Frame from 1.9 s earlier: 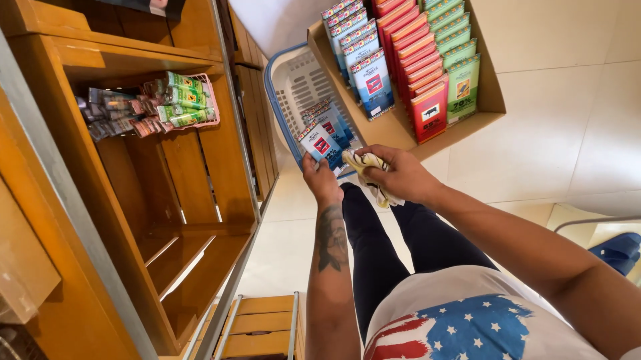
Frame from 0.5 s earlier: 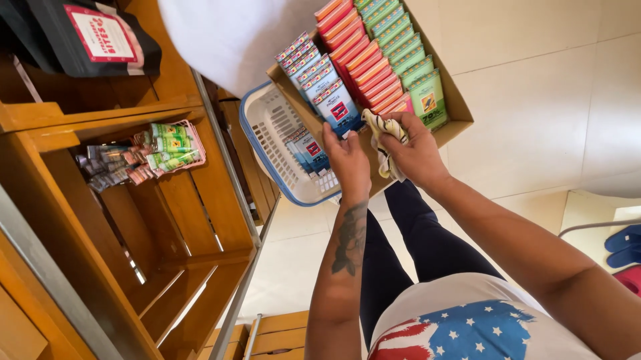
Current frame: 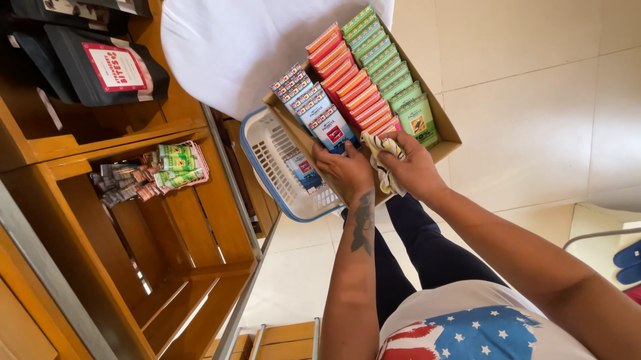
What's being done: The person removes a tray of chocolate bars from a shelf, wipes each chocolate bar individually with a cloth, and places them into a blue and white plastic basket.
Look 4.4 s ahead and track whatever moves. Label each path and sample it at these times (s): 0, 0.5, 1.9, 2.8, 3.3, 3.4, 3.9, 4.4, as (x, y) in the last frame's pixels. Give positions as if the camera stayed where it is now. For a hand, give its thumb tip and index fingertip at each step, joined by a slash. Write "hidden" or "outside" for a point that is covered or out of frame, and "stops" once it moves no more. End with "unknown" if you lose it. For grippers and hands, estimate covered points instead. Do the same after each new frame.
yellow and white patterned cloth: (385, 157) (387, 153) (335, 235) (338, 228) (320, 245) (324, 258) (347, 234) (344, 215)
blue chocolate bar: (335, 134) (333, 149) (318, 199) (325, 232) (307, 219) (299, 226) (307, 217) (311, 188)
left hand: (349, 142)/(317, 143) (343, 158)/(331, 152) (321, 226)/(305, 202) (293, 233)/(327, 208) (274, 232)/(305, 204) (265, 227)/(294, 200) (306, 222)/(291, 208) (312, 195)/(295, 188)
right hand: (376, 158)/(376, 139) (381, 150)/(379, 133) (351, 250)/(329, 233) (350, 251)/(327, 232) (338, 264)/(313, 248) (344, 270)/(321, 259) (341, 238)/(334, 220) (342, 218)/(337, 202)

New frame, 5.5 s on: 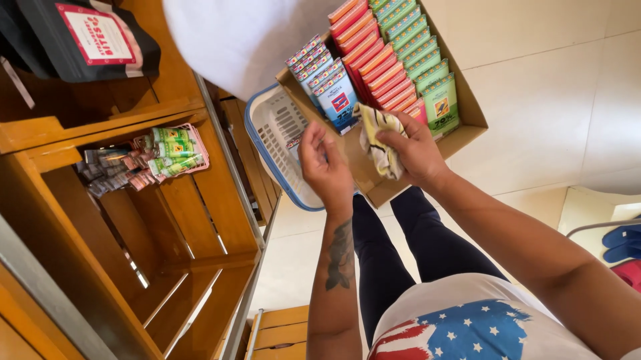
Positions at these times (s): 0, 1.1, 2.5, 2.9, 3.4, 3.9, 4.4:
yellow and white patterned cloth: (381, 138) (373, 122) (355, 218) (374, 214) (366, 230) (367, 231) (363, 204)
blue chocolate bar: (340, 102) (339, 100) (328, 181) (347, 210) (339, 209) (339, 211) (324, 197)
left hand: (328, 137)/(312, 122) (344, 113)/(331, 111) (311, 199)/(303, 178) (314, 202)/(321, 173) (291, 208)/(321, 163) (303, 202)/(315, 171) (323, 210)/(303, 196)
right hand: (377, 136)/(378, 114) (369, 125)/(365, 104) (376, 236)/(354, 228) (380, 227)/(364, 206) (372, 259)/(349, 253) (357, 258)/(354, 216) (352, 213)/(352, 190)

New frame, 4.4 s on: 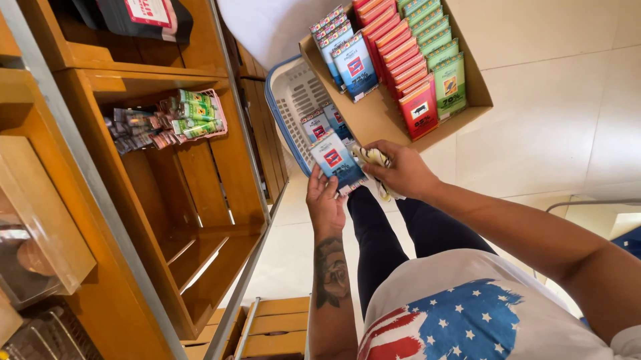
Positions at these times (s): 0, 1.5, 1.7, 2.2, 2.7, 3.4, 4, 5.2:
yellow and white patterned cloth: (374, 163) (388, 102) (385, 94) (388, 89) (373, 122) (405, 139) (348, 170) (372, 135)
blue chocolate bar: (335, 162) (315, 132) (315, 132) (315, 132) (315, 132) (315, 132) (315, 132) hidden
blue chocolate bar: (356, 68) (356, 68) (347, 74) (341, 83) (349, 116) (357, 142) (308, 156) (315, 141)
left hand: (334, 176)/(315, 163) (351, 104)/(332, 89) (352, 93)/(328, 83) (342, 91)/(329, 85) (351, 137)/(339, 121) (357, 156)/(343, 133) (311, 169)/(298, 160) (320, 138)/(305, 129)
right hand: (363, 170)/(365, 151) (384, 103)/(386, 80) (380, 95)/(381, 73) (384, 92)/(383, 70) (386, 143)/(370, 120) (388, 131)/(374, 119) (342, 173)/(336, 154) (369, 130)/(369, 114)

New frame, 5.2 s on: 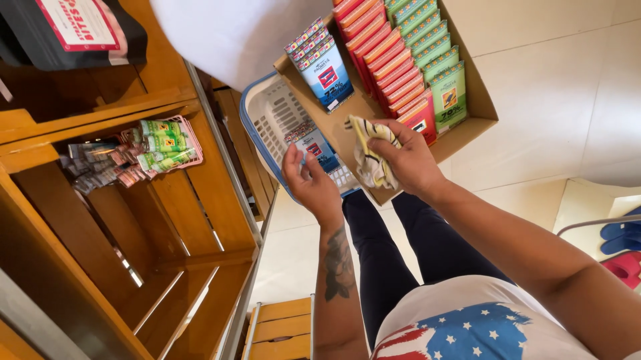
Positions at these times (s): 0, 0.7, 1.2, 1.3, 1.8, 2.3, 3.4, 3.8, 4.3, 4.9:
yellow and white patterned cloth: (373, 150) (348, 96) (351, 98) (350, 105) (377, 127) (350, 146) (364, 186) (361, 212) (365, 181) (357, 174)
blue chocolate bar: (327, 77) (323, 70) (323, 74) (321, 79) (339, 130) (350, 171) (359, 198) (324, 182) (312, 177) (311, 158)
left hand: (311, 154)/(293, 145) (329, 98)/(300, 87) (334, 93)/(328, 87) (332, 96)/(326, 92) (345, 147)/(324, 129) (369, 189)/(340, 154) (319, 192)/(350, 162) (329, 196)/(306, 175) (312, 186)/(296, 177) (311, 171)/(294, 165)
right hand: (370, 145)/(367, 124) (347, 100)/(342, 76) (347, 103)/(338, 81) (348, 108)/(339, 86) (384, 141)/(372, 116) (370, 167)/(350, 143) (371, 209)/(350, 182) (359, 231)/(349, 197) (353, 190)/(350, 167) (346, 177)/(346, 154)

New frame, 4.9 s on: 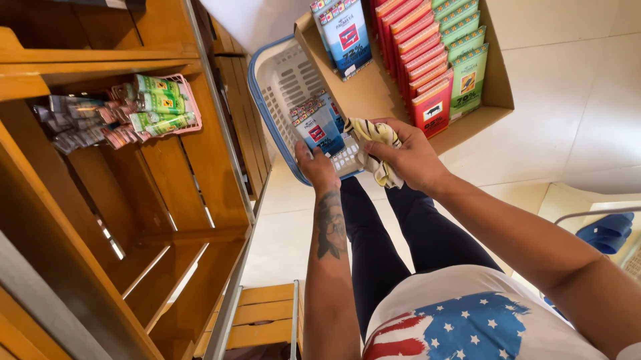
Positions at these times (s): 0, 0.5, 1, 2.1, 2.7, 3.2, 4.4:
yellow and white patterned cloth: (375, 146) (396, 103) (379, 68) (405, 90) (394, 132) (432, 180) (331, 194)
blue chocolate bar: (348, 39) (348, 39) (340, 37) (359, 106) (390, 168) (375, 168) (313, 156)
left hand: (317, 147)/(299, 139) (338, 114)/(320, 97) (358, 65)/(321, 56) (350, 119)/(344, 99) (395, 181)/(372, 139) (372, 174)/(361, 147) (318, 173)/(308, 161)
right hand: (363, 149)/(364, 125) (389, 104)/(393, 76) (377, 76)/(371, 41) (411, 111)/(399, 78) (414, 156)/(389, 134) (417, 170)/(398, 147) (336, 191)/(324, 167)

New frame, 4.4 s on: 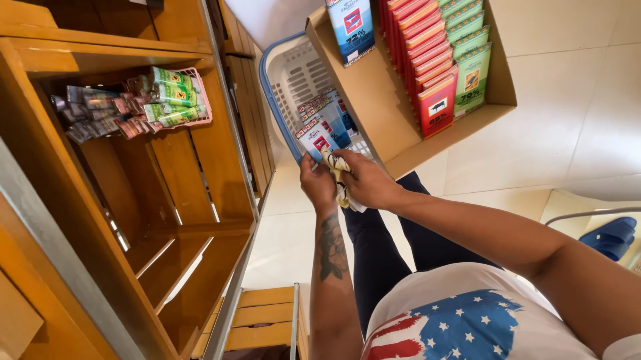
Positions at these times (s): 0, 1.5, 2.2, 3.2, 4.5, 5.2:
yellow and white patterned cloth: (340, 178) (398, 42) (378, 92) (371, 178) (382, 152) (381, 143)
blue chocolate bar: (320, 143) (316, 115) (316, 115) (316, 115) (316, 115) hidden
blue chocolate bar: (352, 24) (330, 25) (348, 97) (342, 154) (335, 158) (315, 134)
left hand: (325, 161)/(315, 149) (340, 40)/(312, 38) (347, 114)/(336, 99) (297, 148)/(323, 108) (338, 173)/(312, 154) (325, 155)/(301, 144)
right hand: (344, 175)/(333, 151) (400, 48)/(403, 18) (395, 117)/(384, 91) (376, 192)/(360, 169) (368, 165)/(370, 144) (368, 145)/(370, 130)

